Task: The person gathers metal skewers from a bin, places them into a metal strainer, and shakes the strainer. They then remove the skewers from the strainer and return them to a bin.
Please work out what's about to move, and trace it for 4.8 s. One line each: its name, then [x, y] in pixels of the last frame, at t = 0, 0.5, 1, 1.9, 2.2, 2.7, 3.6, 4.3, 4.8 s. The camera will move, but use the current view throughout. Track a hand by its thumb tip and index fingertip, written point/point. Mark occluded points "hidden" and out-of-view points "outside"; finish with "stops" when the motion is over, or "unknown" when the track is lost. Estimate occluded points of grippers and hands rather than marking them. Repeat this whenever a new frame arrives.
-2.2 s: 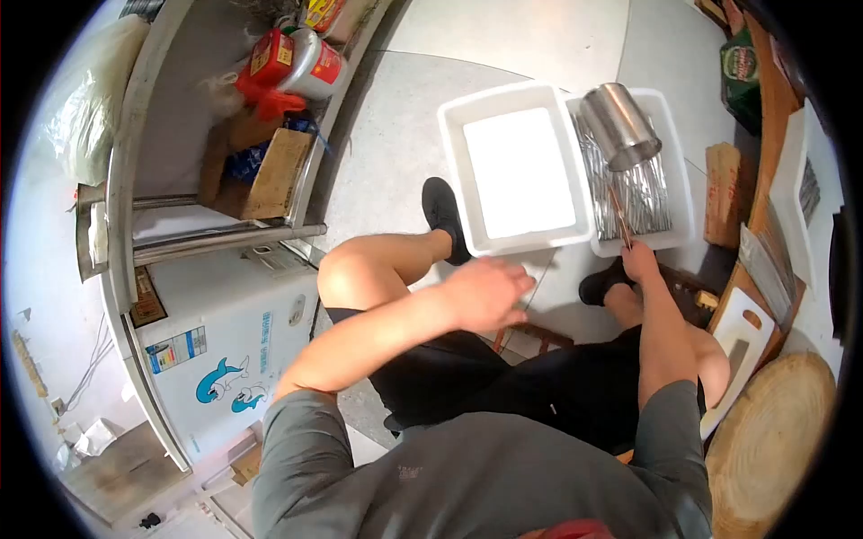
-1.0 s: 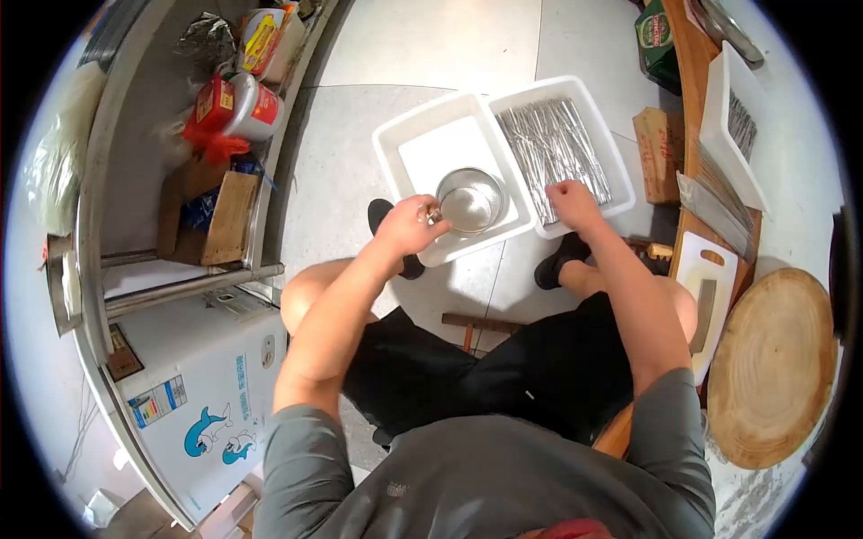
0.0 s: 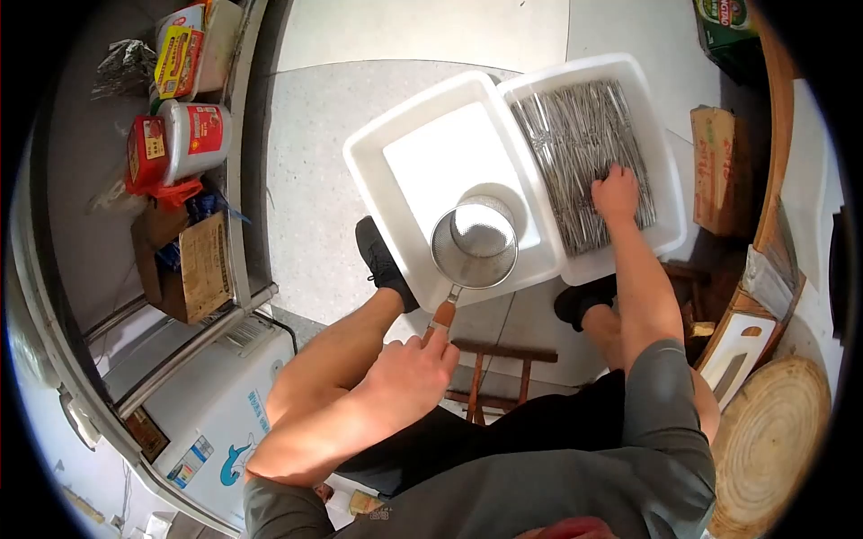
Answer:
metal mesh strainer with wooden handle: [475, 245] [473, 242] [467, 239] [438, 252] [422, 260] [433, 260] [434, 291] [435, 286] [404, 337]
large bundle of metal skewers: hidden hidden hidden [593, 159] [602, 159] [605, 174] [530, 188] [513, 189] [495, 205]
left hand: [399, 364]/[398, 347] [431, 375]/[435, 360] [435, 378]/[441, 358] [429, 385]/[436, 363] [409, 380]/[418, 355] [430, 382]/[435, 359] [418, 359]/[404, 343] [408, 315]/[409, 323] [393, 349]/[383, 366]
right hand: [599, 182]/[616, 167] [559, 176]/[586, 149] [556, 175]/[579, 145] [580, 162]/[586, 151] [588, 153]/[587, 145] [596, 141]/[596, 150] [509, 181]/[522, 180] [487, 188]/[505, 182] [470, 198]/[482, 195]

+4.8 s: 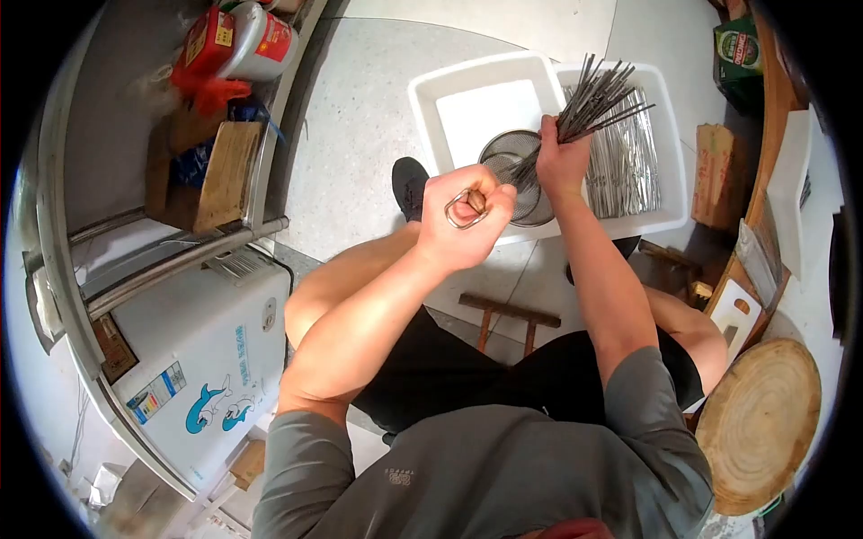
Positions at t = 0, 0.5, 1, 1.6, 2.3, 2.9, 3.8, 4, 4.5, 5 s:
metal mesh strainer with wooden handle: [519, 177] [506, 204] [504, 222] [505, 237] [507, 237] [505, 239] [564, 243] [562, 235] [529, 241] [496, 237]
large bundle of metal skewers: [564, 129] [575, 135] [571, 117] [559, 91] [545, 86] [569, 97] [586, 139] [582, 136] [582, 155] [575, 160]
left hand: [505, 189]/[488, 209] [480, 176]/[481, 196] [481, 172]/[457, 204] [492, 183]/[469, 205] [492, 176]/[467, 206] [490, 170]/[470, 201] [520, 223]/[489, 247] [512, 209]/[481, 233] [482, 185]/[481, 217] [449, 170]/[445, 213]
right hand: [547, 119]/[554, 122] [556, 123]/[571, 118] [561, 120]/[577, 109] [525, 79]/[578, 53] [500, 76]/[567, 44] [543, 78]/[562, 74] [583, 92]/[612, 84] [578, 86]/[584, 89] [587, 104]/[593, 109] [589, 101]/[593, 116]

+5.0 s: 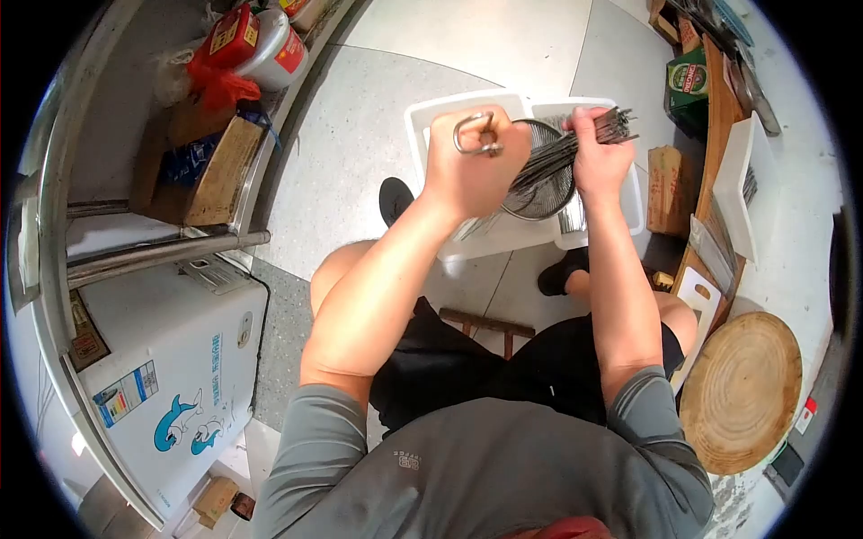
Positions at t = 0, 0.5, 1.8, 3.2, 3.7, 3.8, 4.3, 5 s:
metal mesh strainer with wooden handle: [537, 174] [531, 167] [546, 184] [528, 164] [527, 152] [529, 154] [528, 151] [517, 154]
large bundle of metal skewers: [566, 150] [565, 121] [605, 79] [575, 113] [574, 110] [572, 109] [576, 105] [565, 108]
left hand: [508, 130]/[503, 158] [505, 111]/[479, 142] [521, 23]/[504, 95] [499, 53]/[490, 101] [494, 63]/[490, 108] [502, 70]/[488, 107] [503, 73]/[489, 106] [494, 73]/[480, 108]
right hand: [576, 109]/[577, 120] [569, 61]/[565, 87] outside/[618, 23] [574, 56]/[572, 72] [574, 62]/[575, 77] [570, 67]/[571, 78] [577, 64]/[579, 77] [569, 60]/[574, 69]

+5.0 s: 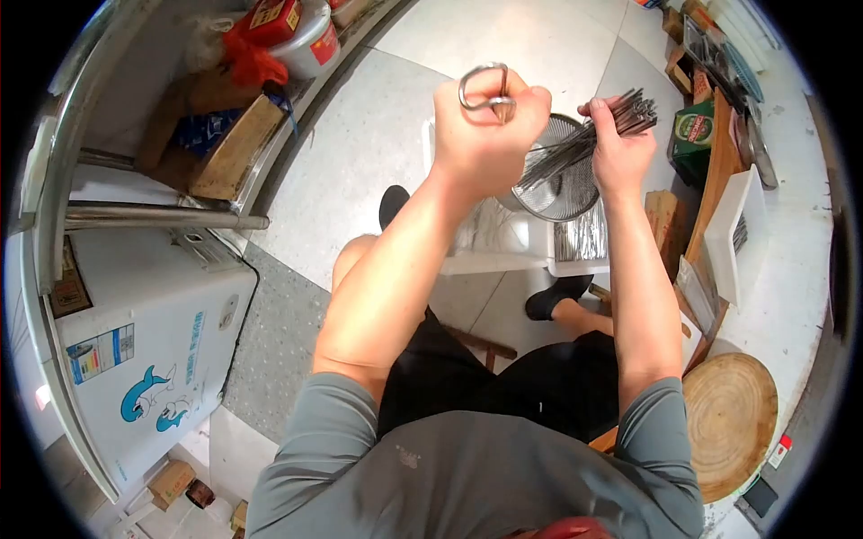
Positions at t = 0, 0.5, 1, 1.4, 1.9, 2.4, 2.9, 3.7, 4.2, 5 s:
metal mesh strainer with wooden handle: [553, 168] [543, 172] [558, 159] [559, 150] [583, 147] [555, 173] [572, 172] [588, 176] [596, 180] [600, 207]
large bundle of metal skewers: [587, 140] [585, 137] [594, 138] [601, 131] [635, 102] [596, 135] [605, 145] [633, 165] [678, 191] [727, 245]
left hand: [545, 98]/[528, 124] [544, 97]/[518, 127] [532, 91]/[520, 119] [498, 58]/[494, 107] [492, 21]/[493, 97] [509, 77]/[499, 124] [531, 102]/[524, 133] [532, 99]/[528, 133] [537, 95]/[526, 121] [560, 129]/[548, 148]
right hand: [597, 98]/[599, 107] [596, 94]/[598, 103] [610, 96]/[608, 105] [625, 79]/[619, 103] [679, 38]/[663, 62] [617, 79]/[612, 91] [626, 96]/[616, 112] [676, 123]/[661, 136] [760, 213]/[748, 214] [769, 289]/[757, 274]

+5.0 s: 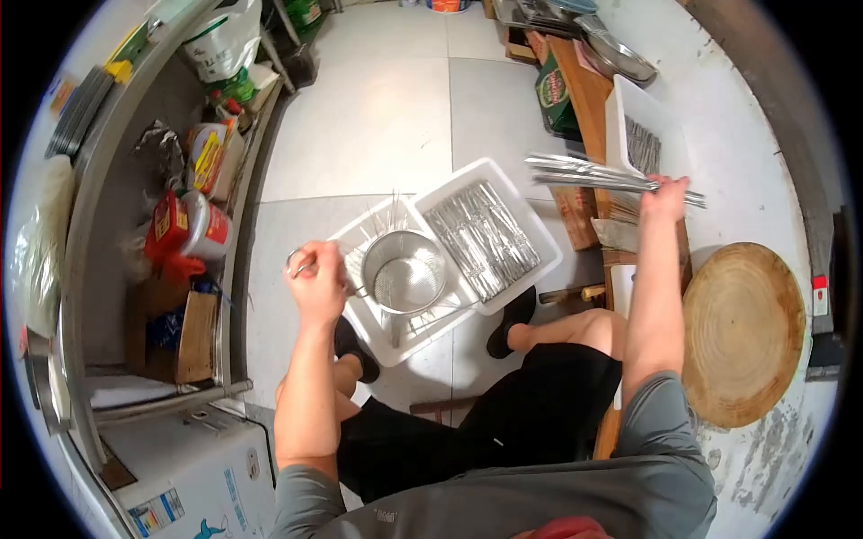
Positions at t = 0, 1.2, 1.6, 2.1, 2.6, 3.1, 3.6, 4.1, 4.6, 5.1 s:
metal mesh strainer with wooden handle: [403, 272] [424, 214] [403, 221] [351, 230] [299, 251] [278, 257] [275, 266] [268, 254] [264, 267] [255, 260]
large bundle of metal skewers: [614, 179] [646, 138] hidden hidden hidden hidden hidden hidden hidden hidden
left hand: [329, 242]/[329, 262] [326, 196]/[328, 223] [290, 213]/[299, 239] [228, 240]/[245, 262] [190, 278]/[214, 290] [186, 281]/[206, 290] [183, 287]/[203, 299] [183, 288]/[202, 295] [178, 296]/[198, 302] [175, 293]/[193, 299]
right hand: [685, 180]/[664, 177] [658, 109]/[677, 127] [647, 130]/[646, 136] [488, 231]/[493, 233] [431, 287]/[439, 281] [453, 311]/[452, 309] [457, 319]/[453, 312] [434, 299]/[432, 293] [439, 311]/[435, 303] [441, 310]/[443, 310]

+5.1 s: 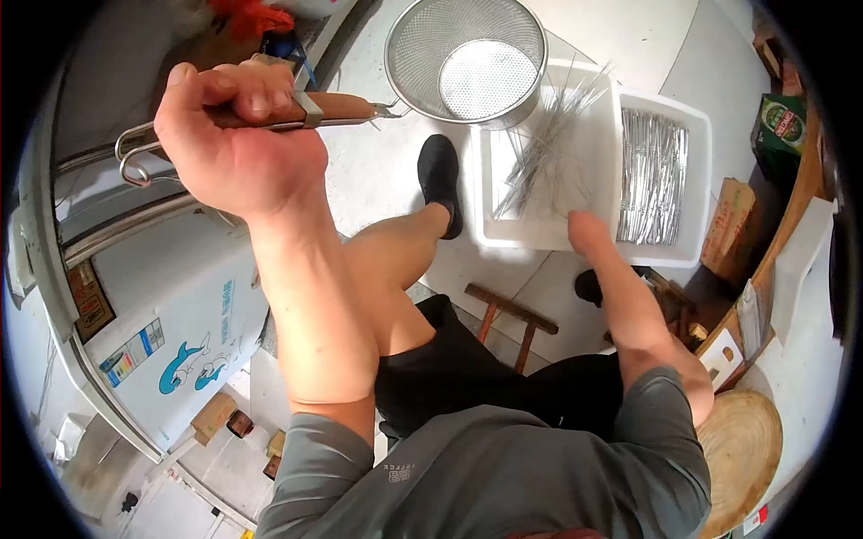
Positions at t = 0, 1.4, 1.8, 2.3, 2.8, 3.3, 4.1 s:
metal mesh strainer with wooden handle: [467, 61] [441, 29] [449, 30] [454, 33] [458, 38] [448, 34] [428, 42]
small bunch of loose metal skewers: [539, 148] [544, 142] [545, 143] [543, 145] [549, 131] [565, 132] [528, 169]
left hand: [182, 85]/[232, 104] [163, 90]/[199, 121] [170, 86]/[204, 119] [182, 75]/[214, 116] [184, 71]/[218, 116] [181, 90]/[221, 125] [181, 93]/[224, 120]
right hand: [577, 226]/[577, 225] [522, 116]/[571, 106] [569, 105]/[598, 101] [533, 123]/[583, 132] [547, 117]/[572, 119] [566, 116]/[565, 118] [543, 178]/[551, 186]

